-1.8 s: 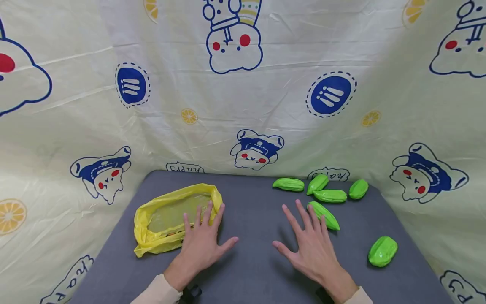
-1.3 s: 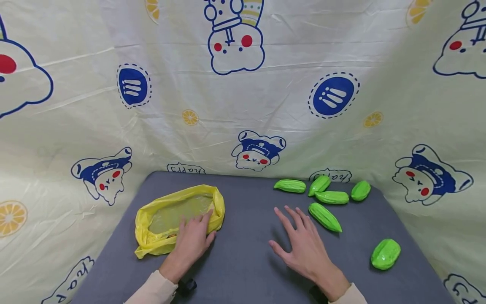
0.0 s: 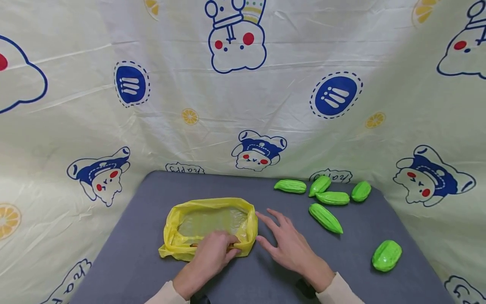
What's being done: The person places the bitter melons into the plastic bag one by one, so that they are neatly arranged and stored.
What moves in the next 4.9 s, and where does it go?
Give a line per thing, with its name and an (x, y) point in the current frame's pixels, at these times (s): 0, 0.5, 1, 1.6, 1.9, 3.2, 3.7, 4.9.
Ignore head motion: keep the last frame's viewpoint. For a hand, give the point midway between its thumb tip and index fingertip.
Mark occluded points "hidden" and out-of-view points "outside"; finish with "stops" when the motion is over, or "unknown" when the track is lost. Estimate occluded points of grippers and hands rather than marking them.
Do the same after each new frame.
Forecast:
yellow plastic bag: (210, 228) (224, 234) (231, 238) (242, 241) (245, 241) (254, 241) (259, 241) (259, 241)
left hand: (250, 247) (263, 258) (253, 241) (220, 231) (217, 227) (226, 226) stops
right hand: (264, 223) (264, 224) (274, 228) (284, 231) (288, 230) (302, 220) (325, 213) (326, 210)

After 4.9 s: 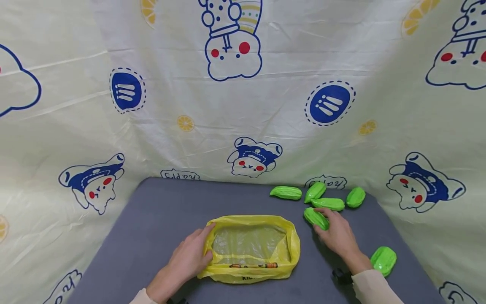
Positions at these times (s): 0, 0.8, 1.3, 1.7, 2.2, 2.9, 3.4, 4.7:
green bitter melon: (319, 220) (310, 219) (299, 217) (289, 219) (275, 221) (259, 230) (249, 234) (236, 240)
right hand: (321, 216) (313, 214) (302, 211) (291, 213) (278, 214) (261, 221) (254, 225) (242, 229)

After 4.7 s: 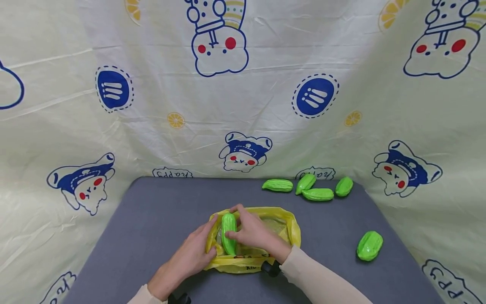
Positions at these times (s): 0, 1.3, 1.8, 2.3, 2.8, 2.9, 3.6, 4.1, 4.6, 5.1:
right hand: (236, 222) (255, 223) (272, 217) (294, 216) (322, 216) (329, 216) (365, 222) (370, 229) (368, 233) (366, 232)

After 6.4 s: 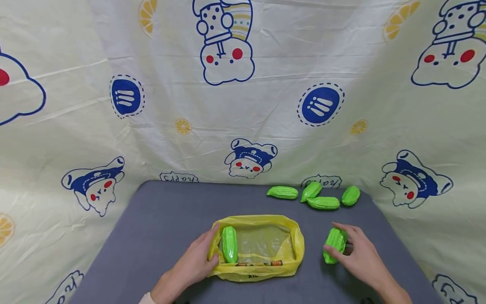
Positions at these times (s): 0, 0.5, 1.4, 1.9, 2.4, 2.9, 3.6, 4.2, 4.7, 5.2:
green bitter melon: (336, 245) (325, 240) (306, 232) (292, 229) (279, 229) (268, 230) (259, 232) (255, 235) (250, 237) (246, 240)
right hand: (334, 232) (322, 228) (305, 220) (292, 216) (279, 218) (269, 219) (261, 220) (258, 224) (253, 226) (250, 230)

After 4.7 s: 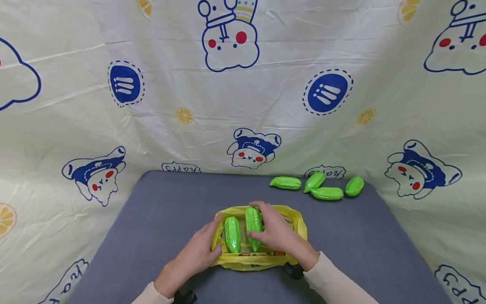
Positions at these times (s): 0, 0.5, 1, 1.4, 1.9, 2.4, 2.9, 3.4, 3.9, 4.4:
right hand: (257, 217) (253, 221) (254, 227) (255, 227) (264, 220) (274, 210) (282, 194) (291, 183) (292, 179) (296, 179)

